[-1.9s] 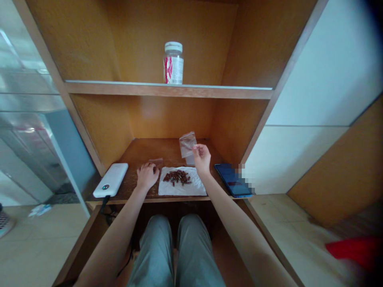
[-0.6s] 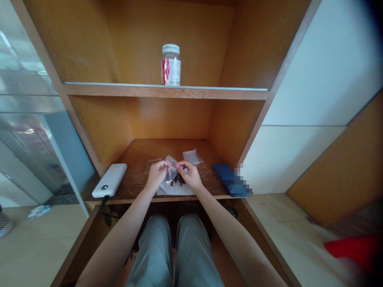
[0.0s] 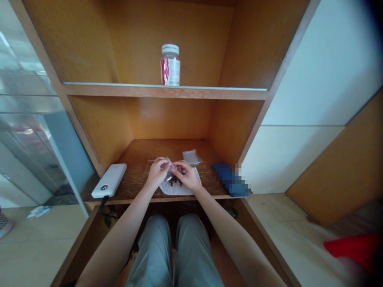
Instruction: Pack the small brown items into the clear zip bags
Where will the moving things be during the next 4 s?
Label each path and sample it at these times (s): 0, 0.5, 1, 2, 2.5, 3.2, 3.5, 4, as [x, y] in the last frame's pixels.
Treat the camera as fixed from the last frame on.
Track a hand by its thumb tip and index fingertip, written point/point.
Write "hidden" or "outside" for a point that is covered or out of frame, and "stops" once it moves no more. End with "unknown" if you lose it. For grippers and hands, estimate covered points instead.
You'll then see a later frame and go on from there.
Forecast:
clear zip bag: [169, 173] [169, 176] [175, 172] [169, 165] [168, 169] [162, 173] stops
left hand: [170, 163]/[172, 164] [172, 166]/[173, 167] [175, 169]/[174, 170] [172, 174]/[181, 158] [168, 175]/[172, 164] [163, 180]/[163, 170] stops
right hand: [173, 171]/[172, 165] [175, 170]/[173, 168] [177, 170]/[176, 172] [175, 171]/[175, 163] [178, 168]/[176, 165] [177, 168]/[174, 169] [171, 181]/[173, 179] [174, 181]/[173, 180]

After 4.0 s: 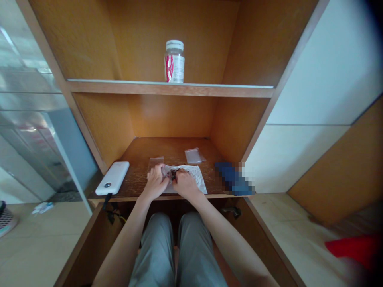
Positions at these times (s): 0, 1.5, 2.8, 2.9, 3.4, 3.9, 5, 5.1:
right hand: [176, 179]/[175, 178] [170, 168]/[169, 168] [172, 169]/[172, 168] [170, 170]/[170, 170] [177, 169]/[176, 170] [177, 177]/[177, 175] [169, 174]/[169, 175] [169, 174]/[169, 175]

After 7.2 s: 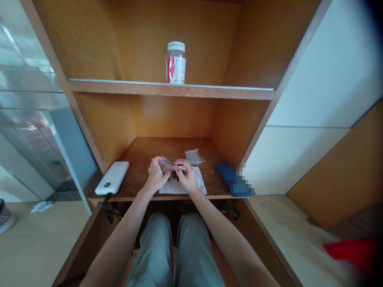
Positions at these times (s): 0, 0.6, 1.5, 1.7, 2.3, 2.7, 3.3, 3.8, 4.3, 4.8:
clear zip bag: [165, 165] [169, 169] [165, 180] [166, 180] [165, 181] [166, 183] [166, 186] [166, 190] [167, 182] [167, 179]
left hand: [170, 170]/[163, 159] [172, 171]/[169, 164] [166, 173]/[166, 176] [165, 172]/[166, 174] [163, 171]/[164, 170] [165, 174]/[165, 174] [166, 176]/[167, 176] [167, 177]/[167, 178] [165, 174]/[165, 171] [163, 171]/[165, 168]
right hand: [177, 168]/[175, 166] [180, 165]/[177, 167] [171, 174]/[169, 176] [171, 174]/[170, 177] [173, 172]/[171, 178] [172, 175]/[171, 180] [170, 177]/[169, 180] [169, 178]/[167, 180] [170, 173]/[166, 173] [172, 170]/[168, 170]

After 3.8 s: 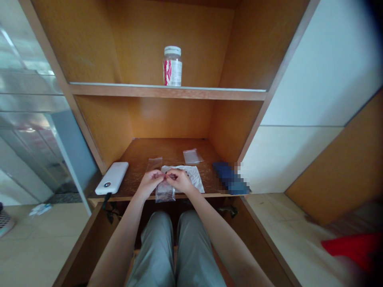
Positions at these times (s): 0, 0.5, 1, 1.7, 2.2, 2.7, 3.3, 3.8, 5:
clear zip bag: [165, 190] [166, 182] [166, 179] [165, 176] [166, 173] [156, 157] [156, 161] stops
clear zip bag: [192, 156] [192, 156] [192, 156] [192, 156] [192, 156] [192, 156] [192, 156] [189, 156] [188, 143]
left hand: [166, 177]/[166, 178] [163, 173]/[164, 171] [162, 171]/[163, 168] [159, 169]/[162, 167] [160, 172]/[160, 171] [159, 159]/[155, 154] [158, 165]/[155, 159] [150, 163]/[151, 161] [148, 160]/[145, 154]
right hand: [168, 178]/[165, 180] [169, 173]/[165, 173] [171, 170]/[167, 170] [171, 169]/[166, 167] [174, 168]/[170, 162] [176, 168]/[171, 164] [176, 169]/[171, 164] [190, 156]/[189, 151] [193, 149]/[191, 149]

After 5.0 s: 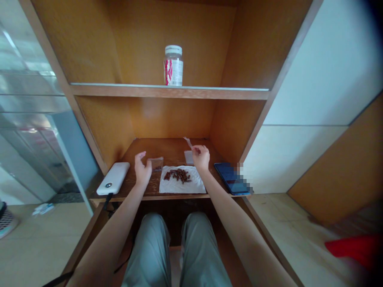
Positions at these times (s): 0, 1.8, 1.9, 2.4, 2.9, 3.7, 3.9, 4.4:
clear zip bag: [189, 143] [167, 170] stops
left hand: [149, 160]/[146, 154] [165, 166]/[166, 168] [166, 166]/[167, 168] [166, 170]/[167, 171] [164, 170]/[165, 172] [165, 170]/[166, 173] [165, 170]/[167, 172] [165, 178]/[169, 163]
right hand: [194, 149]/[192, 149] [169, 171]/[167, 167] [169, 172]/[167, 168] [171, 172]/[168, 173] [168, 172]/[166, 174] [166, 174]/[163, 170] [167, 174]/[163, 167] [166, 178]/[166, 165]

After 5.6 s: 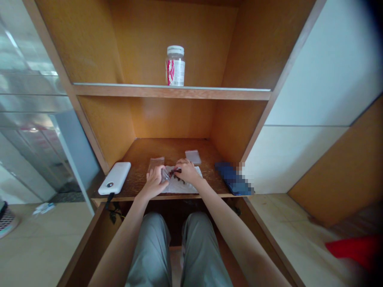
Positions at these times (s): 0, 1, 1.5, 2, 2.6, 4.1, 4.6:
right hand: [176, 172]/[175, 171] [166, 173]/[165, 173] [177, 166]/[175, 168] [178, 168]/[176, 169] [174, 168]/[173, 168] [172, 173]/[170, 176] [165, 170]/[163, 172]

